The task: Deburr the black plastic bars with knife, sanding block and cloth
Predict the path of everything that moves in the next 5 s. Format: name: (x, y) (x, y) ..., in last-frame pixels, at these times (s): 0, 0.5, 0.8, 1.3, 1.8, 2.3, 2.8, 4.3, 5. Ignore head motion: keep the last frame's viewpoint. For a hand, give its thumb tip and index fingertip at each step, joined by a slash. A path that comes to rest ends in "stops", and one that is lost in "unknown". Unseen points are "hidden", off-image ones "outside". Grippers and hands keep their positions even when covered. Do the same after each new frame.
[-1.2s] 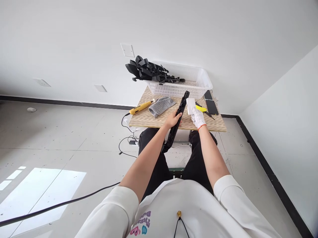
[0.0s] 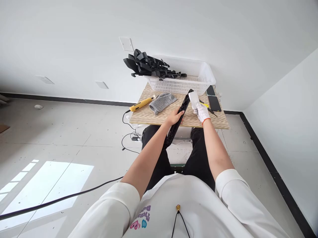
white and grey-green sanding block: (194, 100) (198, 101) (196, 102) (196, 103) (198, 99) (188, 98) (186, 101) (187, 100) (197, 93)
left hand: (184, 111)/(184, 111) (185, 113)/(184, 113) (185, 114)/(184, 114) (185, 114)/(183, 115) (185, 112)/(184, 113) (184, 107)/(183, 104) (184, 104)/(183, 106) stops
right hand: (193, 101)/(195, 105) (196, 105)/(198, 107) (198, 104)/(200, 105) (198, 106)/(201, 107) (200, 101)/(200, 103) (190, 99)/(193, 100) (189, 100)/(191, 103) (192, 95)/(194, 99) (200, 92)/(200, 94)

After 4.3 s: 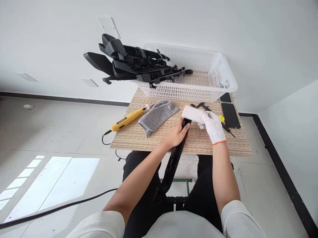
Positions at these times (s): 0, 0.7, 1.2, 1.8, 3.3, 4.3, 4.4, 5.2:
long black plastic bar: (176, 153) (177, 149) (176, 149) (175, 154) (177, 155) (179, 155) (179, 162) (179, 156)
white and grey-green sanding block: (194, 114) (210, 102) (208, 111) (214, 124) (212, 130) (210, 128) (196, 133) (204, 128)
left hand: (190, 124)/(188, 124) (192, 124)/(188, 125) (190, 123)/(186, 128) (188, 128)/(184, 134) (191, 127)/(187, 132) (187, 126)/(188, 128) stops
right hand: (202, 109)/(203, 113) (214, 104)/(213, 105) (212, 108)/(213, 112) (213, 117)/(216, 116) (205, 121)/(200, 116) (203, 120)/(199, 117) (200, 121)/(196, 118) (202, 120)/(198, 117)

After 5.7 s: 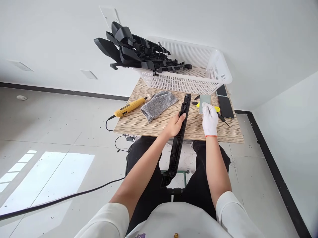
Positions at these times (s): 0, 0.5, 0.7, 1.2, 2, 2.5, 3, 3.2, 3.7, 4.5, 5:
long black plastic bar: (177, 140) (176, 141) (177, 139) (179, 135) (175, 129) (181, 128) (187, 115) (187, 113) (188, 116) stops
white and grey-green sanding block: (205, 103) (192, 104) (200, 103) (185, 113) stops
yellow corded rotary tool: (131, 106) (131, 106) (131, 106) (131, 106) (131, 106) (131, 106) (131, 106) (131, 106) (138, 105) (171, 99) (170, 99)
left hand: (185, 113)/(186, 117) (186, 112)/(187, 115) (186, 112)/(187, 115) (184, 111)/(185, 114) (178, 106)/(175, 114) (184, 109)/(176, 115) (132, 110)/(122, 104) (128, 113)/(123, 112) (135, 115)/(133, 115) (169, 111)/(164, 110) (169, 110)/(164, 109)
right hand: (203, 107)/(199, 106) (197, 108)/(193, 107) (196, 112)/(194, 108) (196, 109)/(192, 112) (170, 133)/(181, 124) (177, 125)/(177, 126) (185, 120)/(178, 117) (187, 115)/(181, 114) (189, 115)/(183, 116) stops

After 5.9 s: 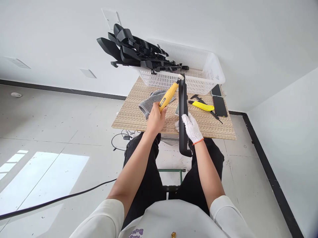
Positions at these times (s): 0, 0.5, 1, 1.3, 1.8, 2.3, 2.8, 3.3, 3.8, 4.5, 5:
yellow corded rotary tool: (168, 97) (169, 99) (170, 104) (169, 109) (170, 117) (170, 124) (168, 134) (165, 147) (162, 159) (161, 163) (163, 158)
left hand: (167, 107)/(162, 106) (167, 110)/(163, 109) (167, 114)/(163, 113) (165, 121)/(162, 118) (165, 129)/(162, 124) (165, 134)/(162, 131) (163, 144)/(159, 140) (159, 157)/(157, 154) (153, 170)/(153, 166) (152, 175)/(152, 169) (155, 168)/(154, 164)

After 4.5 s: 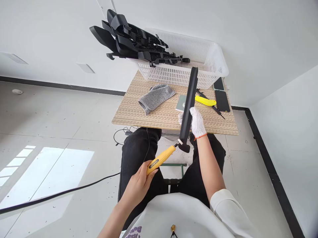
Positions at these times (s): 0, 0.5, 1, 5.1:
yellow corded rotary tool: (162, 158) (164, 153) (166, 146) hidden
left hand: (154, 169)/(153, 164) (156, 163)/(155, 159) (159, 156)/(157, 152) unknown

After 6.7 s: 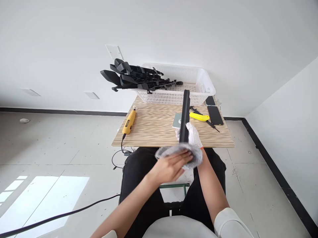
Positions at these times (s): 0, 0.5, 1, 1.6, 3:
grey cloth: (179, 153) (180, 144) (175, 121) (174, 95) (176, 136)
left hand: (183, 166)/(186, 159) (190, 154)/(185, 154) (187, 128)/(188, 117) (181, 99)/(178, 91) (188, 155)/(191, 154)

